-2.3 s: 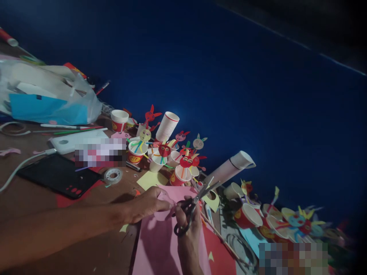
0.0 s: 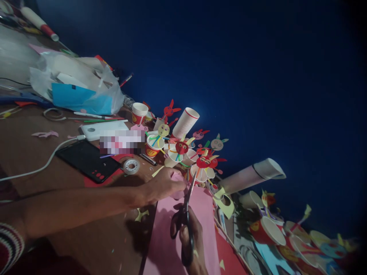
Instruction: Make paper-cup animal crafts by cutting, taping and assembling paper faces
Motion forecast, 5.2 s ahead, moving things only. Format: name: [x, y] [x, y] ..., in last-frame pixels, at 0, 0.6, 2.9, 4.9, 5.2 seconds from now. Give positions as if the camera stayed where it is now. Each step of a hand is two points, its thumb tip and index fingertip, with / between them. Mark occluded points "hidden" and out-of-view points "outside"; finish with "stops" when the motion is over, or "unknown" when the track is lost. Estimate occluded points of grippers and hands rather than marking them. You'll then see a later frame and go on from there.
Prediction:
small pink paper circle: [178, 184] [178, 185] [175, 183] [170, 184] [169, 184]
left hand: [186, 185]/[186, 187] [185, 186]/[184, 187] [185, 179]/[183, 178] [176, 190]/[176, 187] unknown
right hand: [183, 226]/[175, 211] [183, 228]/[174, 213] [182, 229]/[173, 217] stops

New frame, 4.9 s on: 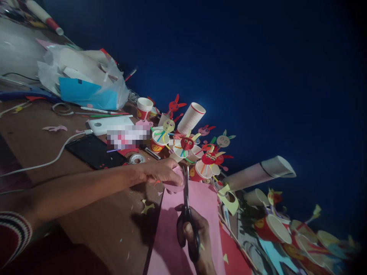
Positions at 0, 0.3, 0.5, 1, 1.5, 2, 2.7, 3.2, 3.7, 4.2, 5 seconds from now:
black-handled scissors: [187, 208] [186, 208] [189, 206] [209, 204] [210, 204] [210, 205] [187, 206] [184, 209] stops
small pink paper circle: [175, 179] [175, 179] [174, 179] [178, 204] [183, 205] [183, 202] [176, 178] [176, 179] stops
right hand: [183, 221]/[174, 210] [183, 222]/[176, 212] [188, 220]/[179, 210] [192, 212]/[200, 198] [193, 208]/[201, 199] [194, 205]/[200, 198] [183, 221]/[176, 206] [183, 226]/[172, 209] stops

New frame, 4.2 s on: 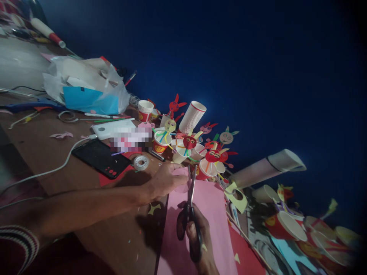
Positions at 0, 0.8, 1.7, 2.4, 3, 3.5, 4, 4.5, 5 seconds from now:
right hand: [189, 223]/[179, 210] [190, 223]/[180, 211] [197, 217]/[186, 204] [194, 219]/[183, 206] [191, 222]/[181, 206] [190, 221]/[181, 206] stops

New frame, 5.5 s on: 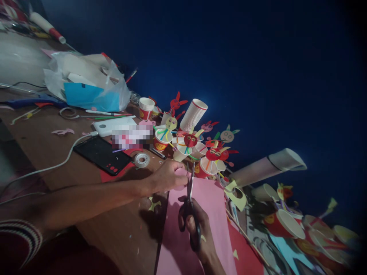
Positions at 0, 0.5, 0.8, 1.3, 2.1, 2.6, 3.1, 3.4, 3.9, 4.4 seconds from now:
left hand: [187, 179]/[185, 181] [187, 180]/[183, 182] [186, 180]/[184, 181] [188, 181]/[187, 181] [191, 181]/[188, 178] [188, 182]/[188, 178] [187, 183]/[185, 179] [185, 182]/[185, 180] [184, 186]/[184, 182] [182, 185]/[183, 183]

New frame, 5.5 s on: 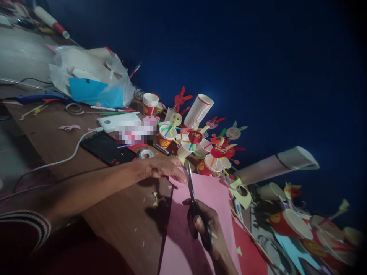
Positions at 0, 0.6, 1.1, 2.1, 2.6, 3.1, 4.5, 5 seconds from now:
black-handled scissors: [193, 202] [193, 203] [194, 203] [202, 203] [194, 194] [194, 199] [189, 203] [189, 203]
small pink paper circle: [178, 176] [177, 177] [178, 177] [182, 172] [184, 158] [186, 172] [185, 175] [186, 176]
left hand: [186, 184]/[186, 180] [185, 184]/[185, 181] [185, 186]/[186, 181] [190, 172]/[189, 175] [188, 154]/[188, 155] [190, 172]/[191, 169] [186, 173]/[184, 173] [177, 173]/[185, 180]
right hand: [193, 219]/[184, 205] [194, 220]/[185, 206] [194, 220]/[185, 206] [195, 207]/[196, 192] [202, 207]/[198, 195] [201, 209]/[195, 202] [192, 179]/[187, 180] [196, 177]/[187, 184]

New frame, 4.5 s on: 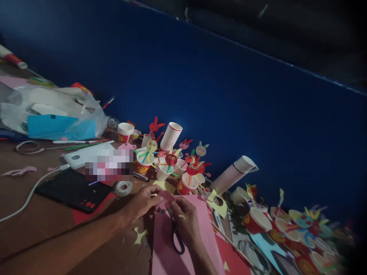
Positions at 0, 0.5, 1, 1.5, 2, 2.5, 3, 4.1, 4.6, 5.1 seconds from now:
small pink paper circle: [165, 200] [166, 201] [172, 201] [177, 201] [159, 201] [150, 189] [143, 174] [140, 176] stops
star-shaped yellow paper scrap: [139, 235] [139, 235] [139, 235] [139, 235] [139, 235] [139, 235] hidden hidden [109, 244] [90, 270]
left hand: [166, 197]/[165, 198] [157, 200]/[165, 205] [171, 222]/[175, 224] [139, 209]/[140, 211] [155, 197]/[156, 197] [147, 185]/[145, 188] [139, 171]/[138, 174] [139, 172]/[136, 175] [138, 173]/[136, 176] [139, 175]/[137, 178]
right hand: [172, 202]/[168, 205] [175, 200]/[168, 209] [166, 209]/[166, 213] [182, 197]/[181, 205] [164, 199]/[163, 206] [155, 227]/[151, 225] [154, 209]/[150, 212] [136, 233]/[130, 231] [116, 245]/[120, 230] [103, 247]/[128, 213]

